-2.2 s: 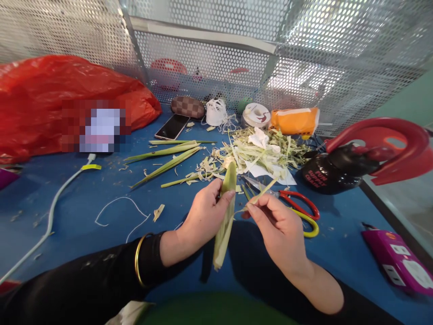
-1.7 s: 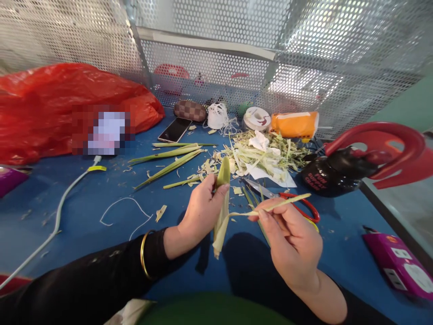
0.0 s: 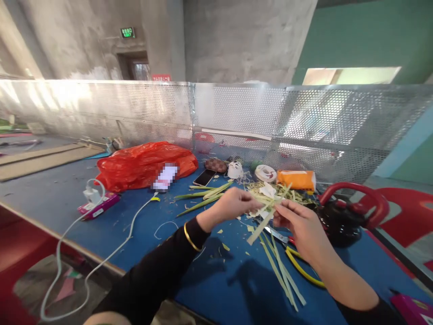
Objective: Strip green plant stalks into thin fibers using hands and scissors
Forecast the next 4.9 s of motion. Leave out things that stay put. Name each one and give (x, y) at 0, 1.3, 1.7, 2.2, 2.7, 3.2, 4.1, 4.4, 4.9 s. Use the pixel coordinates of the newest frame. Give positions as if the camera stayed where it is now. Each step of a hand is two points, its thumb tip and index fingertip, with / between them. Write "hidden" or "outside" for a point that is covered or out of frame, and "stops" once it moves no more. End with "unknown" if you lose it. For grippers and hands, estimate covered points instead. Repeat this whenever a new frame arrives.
scissors with red and yellow handles: (288, 243) (288, 243) (287, 241) (290, 242) (305, 231) (272, 231) (267, 236) stops
pale green stalk sheath: (265, 219) (249, 204) (237, 194) (234, 193) (224, 188) (214, 195) (220, 196) stops
left hand: (262, 203)/(256, 208) (251, 203)/(248, 207) (244, 195)/(241, 202) (241, 194)/(238, 199) (230, 191)/(228, 194) (223, 197)/(220, 200) (230, 201)/(226, 203) stops
right hand: (272, 206)/(277, 214) (253, 216)/(255, 225) (292, 235)/(290, 233) (316, 256)/(294, 231) (304, 239)/(299, 218) (274, 248)/(265, 218) (265, 255)/(261, 223) stops

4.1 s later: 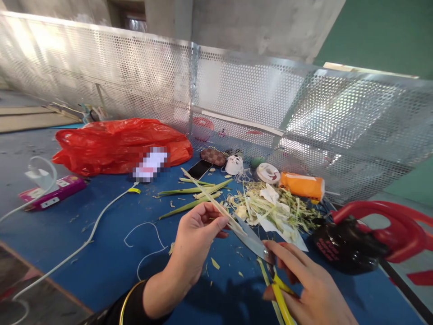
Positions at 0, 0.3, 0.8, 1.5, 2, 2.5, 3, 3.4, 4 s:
pale green stalk sheath: (216, 204) (217, 204) (217, 205) (219, 205) (219, 206) (224, 210) (225, 210) (226, 211) (228, 215)
left hand: (230, 215)/(224, 216) (231, 215)/(225, 216) (232, 216)/(223, 217) (231, 215)/(225, 217) (232, 218)/(225, 219) (240, 228)/(232, 227) (242, 225)/(232, 226) (236, 220)/(233, 228) (239, 222)/(234, 230)

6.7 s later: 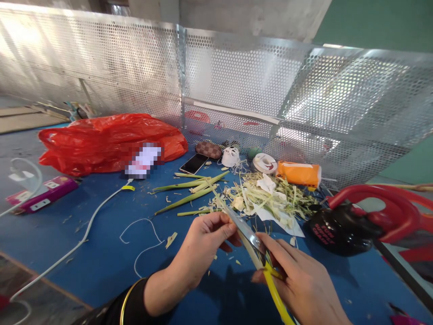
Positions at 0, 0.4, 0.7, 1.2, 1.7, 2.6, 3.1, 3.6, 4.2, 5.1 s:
scissors with red and yellow handles: (262, 250) (272, 242) (305, 241) (325, 285) (315, 276) (295, 273) (293, 274) (294, 274) (292, 273) (290, 275)
pale green stalk sheath: (231, 219) (231, 220) (227, 216) (245, 228) (255, 218) (239, 206) (242, 207) (243, 209) (244, 210) (245, 213)
left hand: (239, 223)/(238, 235) (236, 218)/(233, 229) (232, 215)/(228, 222) (252, 231)/(244, 234) (265, 226)/(254, 224) (249, 210)/(239, 210) (250, 214)/(239, 214) (249, 211)/(239, 212) (247, 211)/(239, 212) (250, 214)/(240, 214)
right hand: (257, 273)/(258, 236) (267, 255)/(269, 227) (303, 257)/(305, 228) (341, 302)/(330, 277) (339, 300)/(322, 268) (284, 303)/(291, 259) (286, 302)/(289, 259) (287, 305)/(291, 261) (283, 300)/(289, 260) (285, 298)/(285, 262)

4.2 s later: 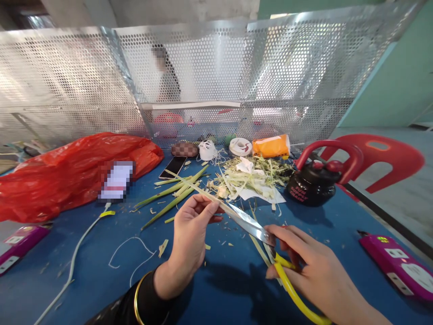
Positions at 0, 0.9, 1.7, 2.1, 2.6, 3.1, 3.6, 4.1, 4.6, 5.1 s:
scissors with red and yellow handles: (270, 240) (270, 242) (270, 241) (270, 241) (270, 240) (269, 240) (270, 240) (299, 232) (306, 239) (302, 258)
pale green stalk sheath: (216, 200) (218, 202) (218, 202) (219, 203) (221, 205) (222, 208) (223, 208) (219, 205) (219, 205) (249, 234)
left hand: (219, 200)/(213, 203) (221, 202)/(214, 205) (221, 201)/(215, 204) (224, 203)/(217, 207) (225, 205)/(218, 208) (227, 209)/(221, 212) (229, 210)/(223, 213) (225, 206)/(218, 209) (226, 211)/(222, 211) (256, 239)/(254, 236)
right hand: (266, 265)/(266, 230) (268, 263)/(265, 233) (269, 262)/(264, 233) (266, 264)/(264, 232) (269, 266)/(266, 234) (266, 266)/(265, 233) (270, 266)/(266, 233) (302, 245)/(299, 220) (317, 246)/(310, 228) (262, 229)/(260, 226)

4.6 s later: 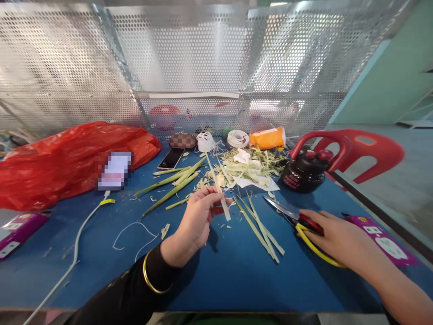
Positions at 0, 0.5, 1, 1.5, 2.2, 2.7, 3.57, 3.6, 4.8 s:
scissors with red and yellow handles: (296, 220) (302, 227) stops
pale green stalk sheath: (219, 189) (245, 215) (219, 199) (222, 207) (233, 219) (234, 218) (252, 210) stops
bunch of thin green strips: (261, 228) (261, 228) (261, 228) (267, 221) (241, 218) (236, 218) (252, 211) (252, 210) (256, 208)
left hand: (225, 194)/(221, 195) (252, 219)/(250, 216) (227, 197)/(229, 200) (231, 202)/(231, 207) (240, 211)/(246, 218) (246, 210)/(246, 220) (236, 198)/(244, 211) (236, 199)/(245, 211) (253, 218)/(244, 234)
right hand: (305, 226)/(300, 212) (257, 210)/(255, 209) (251, 212)/(261, 214) (269, 220)/(269, 222) (240, 207)/(247, 213) (242, 203)/(243, 208) (241, 215)/(244, 220) (241, 215)/(243, 219) (269, 185)/(269, 190)

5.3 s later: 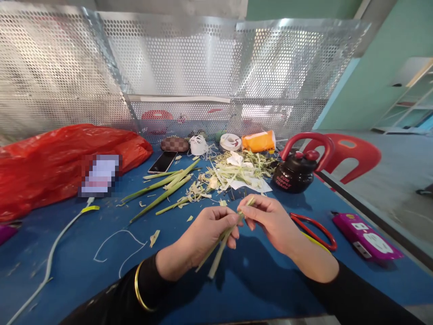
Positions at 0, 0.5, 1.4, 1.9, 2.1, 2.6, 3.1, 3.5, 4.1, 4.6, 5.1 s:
pale green stalk sheath: (226, 235) (218, 243) (218, 244) (216, 246) (202, 238) outside outside (166, 217) (185, 213) stops
bunch of thin green strips: (226, 237) (218, 246) (220, 247) (218, 249) (203, 240) outside outside (167, 221) (186, 215) stops
left hand: (245, 214)/(241, 227) (244, 216)/(241, 228) (243, 218)/(243, 228) (238, 212)/(237, 221) (210, 197)/(213, 205) (52, 278)/(50, 279) (53, 281)/(60, 290) (180, 181)/(184, 187) (199, 186)/(199, 196) stops
right hand: (241, 207)/(243, 213) (239, 212)/(241, 217) (238, 212)/(242, 219) (240, 207)/(238, 209) (241, 206)/(245, 215) (193, 248)/(187, 247) (165, 235)/(169, 241) (209, 164)/(214, 165) (217, 164)/(220, 165) (228, 164)/(226, 163) (198, 193)/(198, 199)

